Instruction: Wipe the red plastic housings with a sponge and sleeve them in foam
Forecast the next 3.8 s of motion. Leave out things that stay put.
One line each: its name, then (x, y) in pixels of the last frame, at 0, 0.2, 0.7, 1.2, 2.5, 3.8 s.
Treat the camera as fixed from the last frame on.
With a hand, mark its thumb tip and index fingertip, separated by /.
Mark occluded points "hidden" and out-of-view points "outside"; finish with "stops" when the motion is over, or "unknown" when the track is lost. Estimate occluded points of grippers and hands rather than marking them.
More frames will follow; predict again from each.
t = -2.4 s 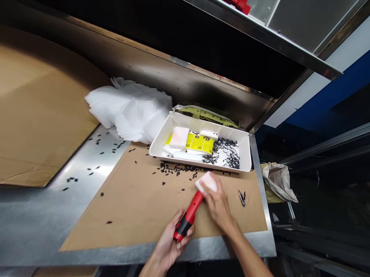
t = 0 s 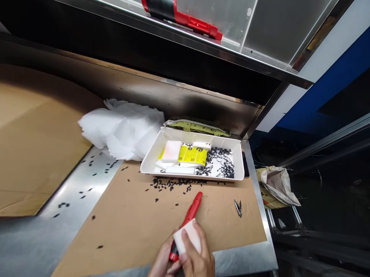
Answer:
red plastic housing with black grip: (187, 222) (187, 221) (187, 218) (189, 218) (193, 228) (181, 217)
pale pink sponge: (187, 238) (201, 188) (206, 205) (206, 203) (205, 209) (207, 192)
left hand: (184, 218)/(185, 238) (183, 218)/(187, 235) (189, 233)/(187, 214) (187, 233)/(190, 220) (181, 236)/(178, 212) (181, 212)/(187, 215)
right hand: (190, 227)/(186, 210) (198, 209)/(195, 195) (205, 209)/(198, 197) (203, 212)/(195, 199) (204, 213)/(200, 201) (207, 205)/(201, 193)

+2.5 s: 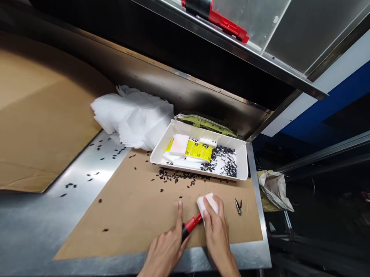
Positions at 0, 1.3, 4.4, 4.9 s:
red plastic housing with black grip: (194, 223) (185, 211) hidden (355, 268)
pale pink sponge: (208, 205) (210, 189) hidden hidden
left hand: (182, 230)/(180, 206) (187, 206)/(188, 209) unknown
right hand: (207, 209)/(203, 197) (210, 202)/(205, 190) unknown

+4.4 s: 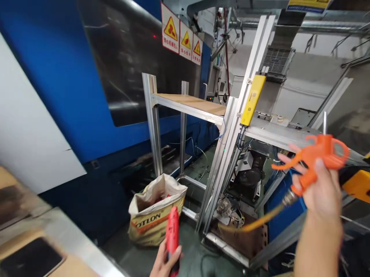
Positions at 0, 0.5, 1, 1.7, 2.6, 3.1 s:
red plastic housing with black grip: hidden (187, 215) (182, 217) (164, 232) (173, 229) (165, 238)
orange air blow gun: (320, 156) (230, 230) (213, 230) (189, 260) (194, 250) (207, 245)
right hand: (305, 162)/(298, 149) (233, 244)/(226, 231) (219, 241)/(217, 238) (198, 253)/(199, 249) (203, 244)/(202, 237) (213, 246)/(213, 244)

